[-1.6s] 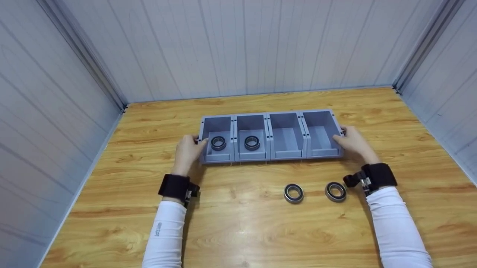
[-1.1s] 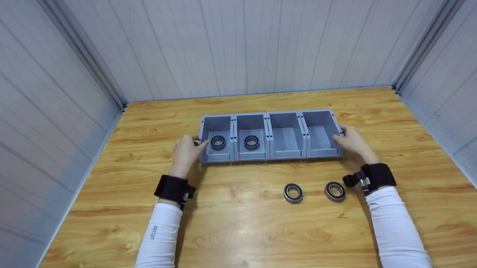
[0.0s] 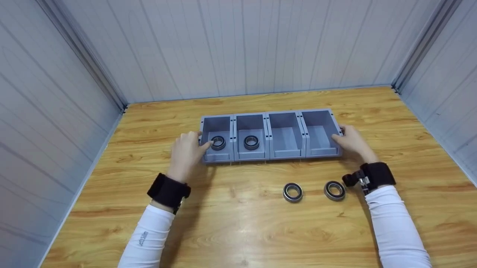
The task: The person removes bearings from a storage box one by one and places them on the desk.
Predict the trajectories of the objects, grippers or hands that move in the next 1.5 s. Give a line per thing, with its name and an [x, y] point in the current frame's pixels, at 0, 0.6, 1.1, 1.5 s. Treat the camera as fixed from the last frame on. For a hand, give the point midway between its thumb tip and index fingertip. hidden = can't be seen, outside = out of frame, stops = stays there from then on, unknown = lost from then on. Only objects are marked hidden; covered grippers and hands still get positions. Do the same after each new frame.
left hand: [206, 136] [220, 135] [228, 136] [235, 136]

